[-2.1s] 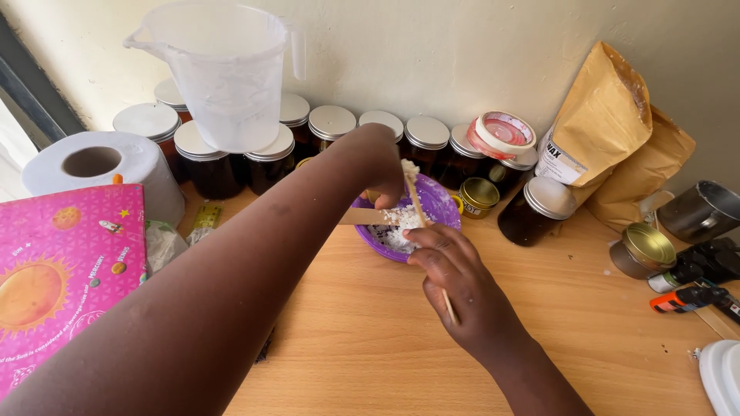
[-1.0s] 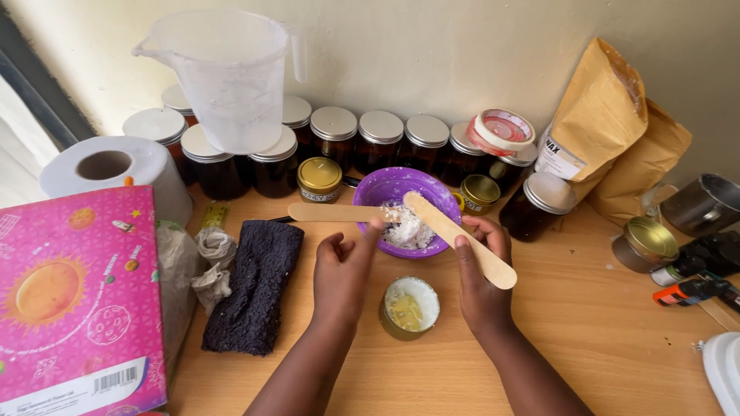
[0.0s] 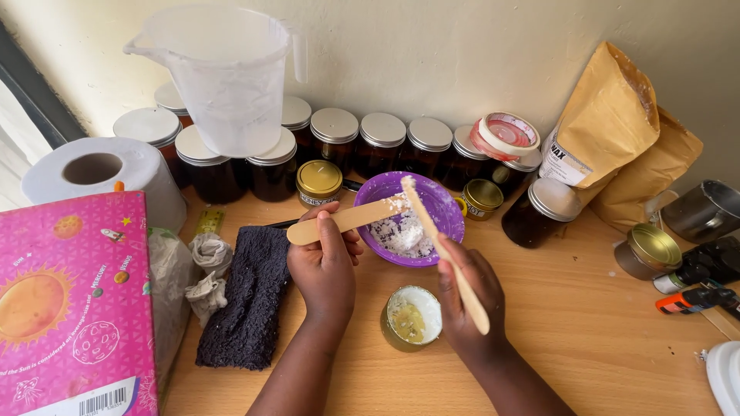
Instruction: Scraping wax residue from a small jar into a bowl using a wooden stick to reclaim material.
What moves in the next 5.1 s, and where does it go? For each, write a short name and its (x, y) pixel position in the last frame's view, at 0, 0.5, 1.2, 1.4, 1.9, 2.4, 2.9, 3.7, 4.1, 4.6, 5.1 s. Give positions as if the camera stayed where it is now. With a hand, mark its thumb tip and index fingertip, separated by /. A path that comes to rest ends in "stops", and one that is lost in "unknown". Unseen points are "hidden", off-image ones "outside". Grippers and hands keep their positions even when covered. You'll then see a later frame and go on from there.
wooden craft stick: (445, 253) (431, 255) (456, 240) (469, 239) (463, 241) (445, 246) (470, 238) (478, 231) (471, 242) (478, 250) (470, 235)
wooden craft stick: (348, 218) (352, 216) (352, 216) (345, 211) (356, 214) (349, 223) (360, 225) (366, 225) (366, 230) (359, 230) (364, 225)
left hand: (323, 214)/(341, 209) (317, 215)/(338, 206) (307, 216)/(324, 208) (302, 212)/(324, 207) (328, 208)/(359, 222) (315, 223)/(323, 236) (323, 216)/(335, 207) (361, 207)/(364, 208) (360, 209)/(366, 211) (341, 206)/(358, 210) (335, 205)/(371, 208)
right hand: (444, 266)/(442, 239) (432, 273)/(424, 243) (457, 252)/(454, 226) (469, 250)/(471, 223) (462, 255)/(463, 227) (446, 259)/(438, 232) (478, 239)/(470, 221) (487, 233)/(484, 227) (486, 237)/(474, 241) (490, 250)/(475, 254) (481, 237)/(480, 236)

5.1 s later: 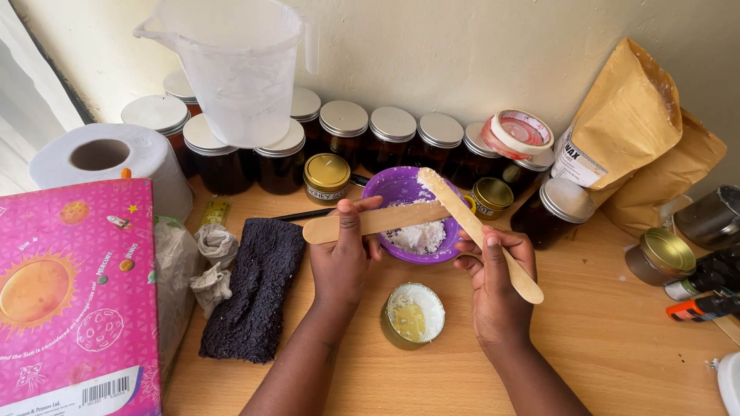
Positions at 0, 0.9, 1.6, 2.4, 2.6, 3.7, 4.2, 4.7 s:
wooden craft stick: (480, 235) (491, 252) (461, 238) (495, 251) (482, 231) (444, 241) (477, 232) (456, 241)
wooden craft stick: (376, 221) (357, 216) (367, 224) (350, 216) (357, 218) (356, 216) (368, 212) (359, 217)
left hand: (344, 200)/(380, 204) (321, 198)/(349, 219) (332, 199)/(359, 227) (310, 199)/(338, 220) (317, 199)/(343, 222) (313, 199)/(343, 219) (336, 200)/(354, 186) (348, 214)/(367, 220)
right hand: (492, 237)/(490, 236) (506, 253)/(500, 265) (474, 249)/(457, 230) (517, 260)/(504, 259) (501, 245)/(492, 223) (448, 264)/(443, 239) (481, 251)/(480, 223) (463, 269)/(460, 242)

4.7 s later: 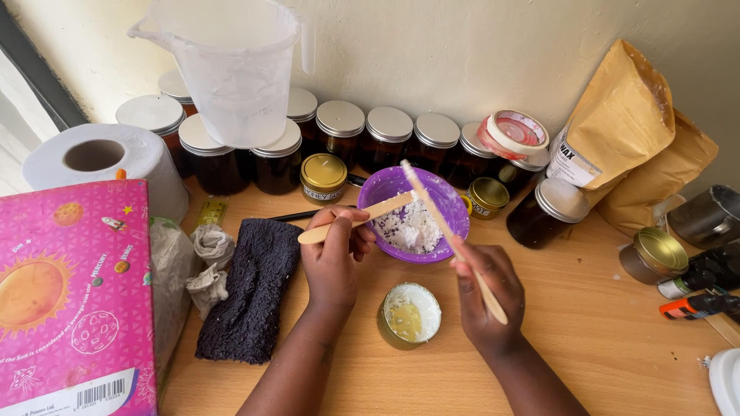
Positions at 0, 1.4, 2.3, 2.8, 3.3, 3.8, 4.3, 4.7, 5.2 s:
wooden craft stick: (453, 240) (462, 239) (486, 238) (486, 238) (486, 238) (482, 238) (470, 226) (469, 230) (460, 230)
wooden craft stick: (356, 217) (352, 225) (371, 225) (375, 224) (373, 228) (371, 226) (352, 226) (361, 228) (380, 234)
left hand: (346, 214)/(364, 220) (325, 220)/(335, 231) (357, 214)/(369, 234) (363, 212)/(373, 232) (358, 219)/(365, 238) (357, 216)/(365, 235) (320, 210)/(345, 235) (331, 206)/(356, 238) (348, 209)/(383, 220)
right hand: (460, 268)/(458, 242) (470, 252)/(462, 229) outside/(608, 414) unknown

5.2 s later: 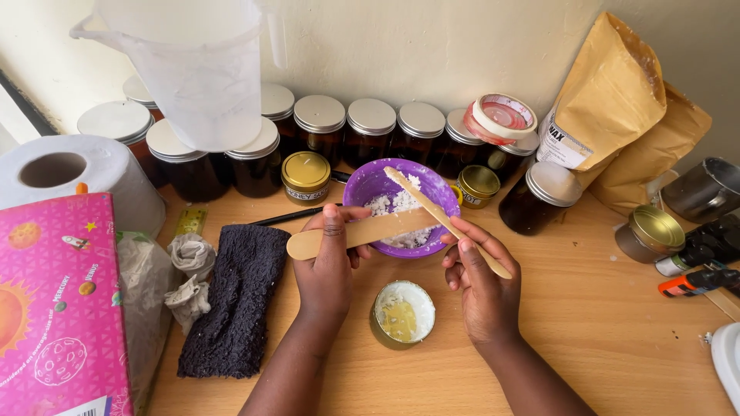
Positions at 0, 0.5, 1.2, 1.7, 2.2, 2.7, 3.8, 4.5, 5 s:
wooden craft stick: (447, 222) (448, 234) (473, 247) (478, 237) (452, 219) (445, 228) (490, 232) (447, 214) (405, 247)
wooden craft stick: (364, 231) (356, 226) (341, 225) (338, 219) (352, 223) (362, 229) (343, 218) (347, 217) (352, 209)
left hand: (329, 207)/(367, 216) (320, 203)/(357, 217) (300, 204)/(338, 217) (295, 202)/(332, 217) (309, 199)/(341, 221) (328, 201)/(356, 225) (306, 199)/(337, 216) (325, 193)/(334, 198) (334, 198)/(347, 196)
right hand: (463, 244)/(455, 218) (466, 253)/(450, 240) (502, 260)/(480, 252) (511, 250)/(502, 226) (473, 239)/(471, 222) (456, 244)/(455, 258) (541, 233)/(540, 242) (465, 238)/(466, 212) (428, 279)/(421, 255)

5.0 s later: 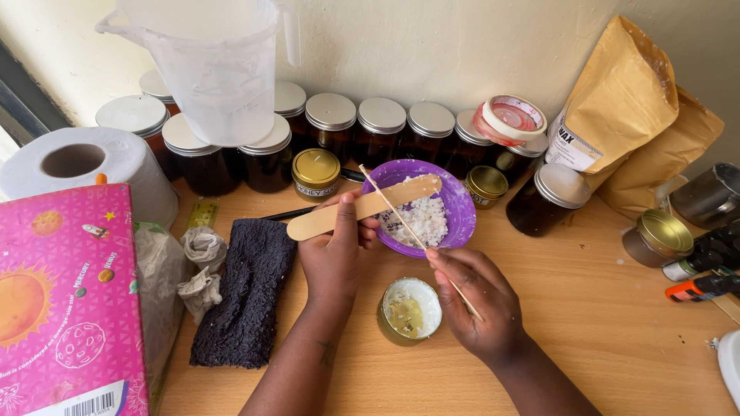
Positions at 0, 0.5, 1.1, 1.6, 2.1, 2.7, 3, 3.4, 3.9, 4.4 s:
wooden craft stick: (421, 243) (456, 226) (442, 229) (445, 236) (441, 242) (443, 237) (476, 221) (403, 228) (458, 222) (464, 234)
wooden craft stick: (364, 206) (351, 205) (348, 203) (348, 205) (341, 213) (362, 226) (351, 215) (358, 199) (350, 198) (375, 209)
left hand: (347, 195)/(360, 193) (329, 195)/(343, 192) (325, 195)/(338, 192) (325, 203)/(345, 205) (323, 229)/(325, 227) (348, 243)/(358, 243) (333, 229)/(337, 230) (292, 196)/(355, 194) (267, 205)/(341, 194) (313, 201)/(377, 203)
right hand: (440, 276)/(433, 252) (466, 254)/(465, 229) (455, 264)/(453, 238) (463, 274)/(462, 248) (457, 273)/(453, 248) (458, 271)/(454, 247) (490, 252)/(488, 228) (440, 286)/(417, 274) (471, 258)/(459, 243) (457, 259)/(458, 252)

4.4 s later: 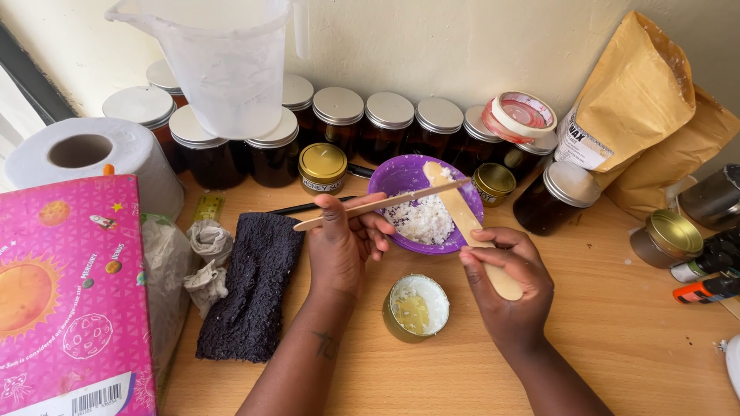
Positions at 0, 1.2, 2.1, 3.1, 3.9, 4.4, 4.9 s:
wooden craft stick: (472, 231) (500, 239) (508, 238) (508, 235) (499, 235) (520, 232) (495, 229)
wooden craft stick: (382, 205) (409, 221) (399, 218) (415, 229) (409, 225) (394, 219) (412, 236)
left hand: (319, 195)/(383, 199) (405, 212)/(410, 206) (400, 217)/(405, 202) (422, 229)/(427, 211) (409, 222)/(413, 213) (399, 215)/(403, 204) (430, 228)/(433, 216)
right hand: (464, 257)/(466, 249) (508, 236)/(496, 224) (523, 236)/(512, 228) (523, 233)/(513, 227) (506, 233)/(497, 227) (541, 231)/(531, 224) (510, 232)/(496, 226)

